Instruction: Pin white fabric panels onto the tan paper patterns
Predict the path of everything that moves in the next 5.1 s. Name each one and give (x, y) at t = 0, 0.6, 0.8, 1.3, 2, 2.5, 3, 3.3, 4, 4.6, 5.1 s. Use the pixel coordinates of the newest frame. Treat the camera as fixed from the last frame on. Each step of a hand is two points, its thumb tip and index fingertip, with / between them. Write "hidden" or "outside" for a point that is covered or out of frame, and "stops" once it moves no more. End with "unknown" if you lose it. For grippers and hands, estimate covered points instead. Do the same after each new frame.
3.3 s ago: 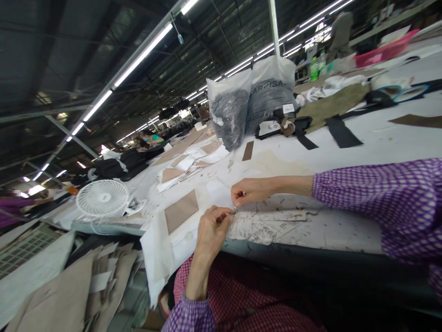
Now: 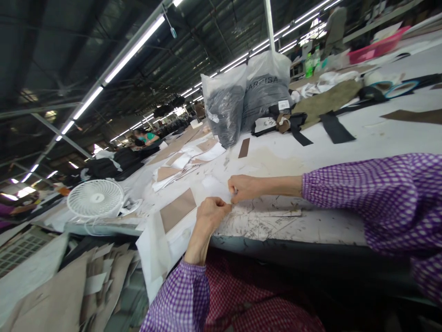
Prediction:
tan fabric panel with white lining and pocket: (181, 223) (186, 218) (184, 220) (185, 220) (186, 221) (187, 221) (188, 219) (187, 218) stops
left hand: (230, 207)/(228, 212) (241, 202)/(240, 209) (230, 203)/(232, 203) (236, 210)/(236, 209) (233, 210)/(232, 215) (230, 209)/(231, 215) (232, 209)/(231, 214) (233, 208)/(233, 213) (228, 217)/(227, 216) (225, 210)/(227, 214) (226, 212)/(225, 216)
right hand: (236, 202)/(235, 197) (241, 199)/(240, 200) (243, 200)/(243, 200) (242, 203)/(242, 200) (243, 205)/(242, 199) (242, 205)/(242, 199) (246, 203)/(240, 195) (245, 184)/(242, 180) (237, 207)/(236, 203) (235, 207)/(237, 202) (231, 209)/(237, 201)

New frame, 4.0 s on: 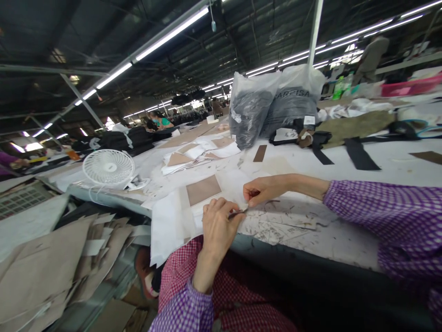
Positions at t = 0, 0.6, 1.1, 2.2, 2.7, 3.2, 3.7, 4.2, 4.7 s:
tan fabric panel with white lining and pocket: (200, 205) (201, 204) (201, 204) (212, 197) (212, 196) (214, 196) (213, 196) (218, 193) (221, 192)
left hand: (240, 214)/(239, 213) (237, 207)/(238, 212) (238, 209)/(236, 213) (253, 203)/(248, 211) (238, 201)/(237, 205) (239, 208)/(238, 214) (239, 207)/(239, 212) (234, 208)/(232, 205) (232, 207)/(232, 211)
right hand: (251, 207)/(251, 203) (249, 206)/(251, 203) (243, 208)/(250, 201) (251, 207)/(252, 203) (252, 208)/(253, 202) (247, 209)/(252, 201) (257, 197)/(262, 190) (249, 204)/(255, 200) (248, 204)/(254, 200)

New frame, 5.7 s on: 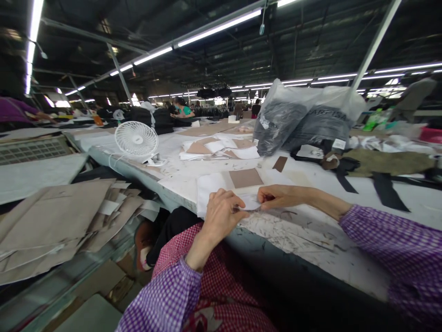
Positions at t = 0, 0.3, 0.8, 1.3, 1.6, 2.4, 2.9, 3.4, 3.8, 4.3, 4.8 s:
left hand: (245, 207)/(243, 206) (247, 207)/(245, 212) (243, 207)/(243, 213) (240, 202)/(242, 200) (238, 214)/(238, 208) (239, 207)/(240, 209) (237, 206)/(238, 209) (236, 207)/(237, 210) (244, 205)/(245, 212) (239, 209)/(238, 214) (229, 215)/(228, 213)
right hand: (261, 208)/(265, 205) (259, 208)/(264, 204) (251, 210)/(262, 202) (251, 201)/(258, 205) (254, 211)/(257, 208) (252, 208)/(256, 210) (252, 208)/(257, 209) (257, 207)/(264, 202) (249, 211)/(252, 208) (249, 210)/(253, 208) (242, 211)/(251, 207)

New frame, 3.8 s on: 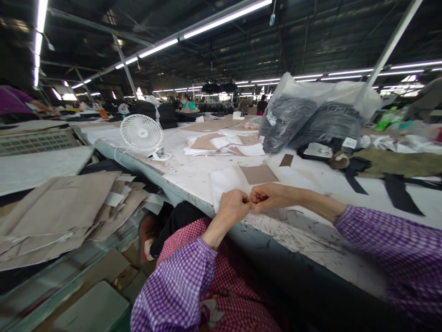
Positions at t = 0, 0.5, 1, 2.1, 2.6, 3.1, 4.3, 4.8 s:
tan fabric panel with white lining and pocket: (259, 184) (258, 186) (258, 186) (266, 185) (267, 186) (268, 185) (270, 190) (275, 189)
left hand: (250, 203)/(250, 209) (244, 206)/(243, 211) (235, 211)/(234, 209) (236, 212)/(237, 199) (242, 206)/(241, 209) (236, 204)/(237, 209) (237, 223)/(240, 207) (240, 217)/(244, 214)
right hand: (255, 208)/(258, 206) (255, 207)/(258, 205) (247, 208)/(257, 205) (251, 213)/(254, 205) (251, 209)/(255, 206) (246, 207)/(254, 205) (247, 188)/(252, 192) (265, 204)/(265, 207)

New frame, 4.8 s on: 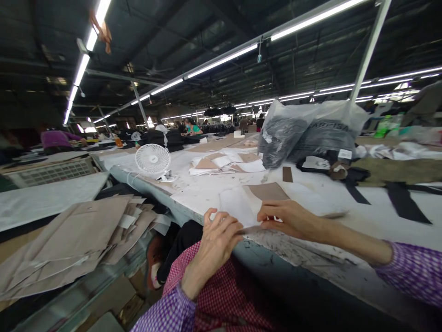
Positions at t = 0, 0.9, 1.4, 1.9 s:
tan fabric panel with white lining and pocket: (271, 204) (273, 203) (264, 211) (239, 182)
left hand: (241, 233)/(244, 229) (239, 241)/(247, 225) (229, 209)/(234, 213) (188, 167)/(173, 147)
right hand: (262, 218)/(264, 222) (258, 237)/(257, 220) (256, 221)/(253, 210) (224, 162)/(229, 167)

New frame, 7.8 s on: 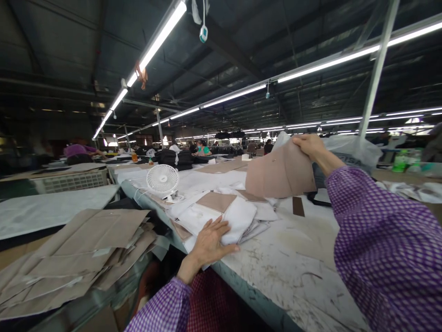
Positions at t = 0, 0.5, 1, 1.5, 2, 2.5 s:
tan fabric panel with white lining and pocket: (280, 172) (254, 180) (252, 229) (220, 281) (209, 295) (203, 282)
left hand: (238, 248)/(232, 228) (234, 236)/(229, 219) (151, 255)/(192, 227) (171, 282)/(178, 262) (171, 269)/(168, 250) (146, 286)/(139, 275)
right hand: (293, 142)/(293, 143) (230, 144)/(241, 151) (245, 194)/(258, 203) outside unknown

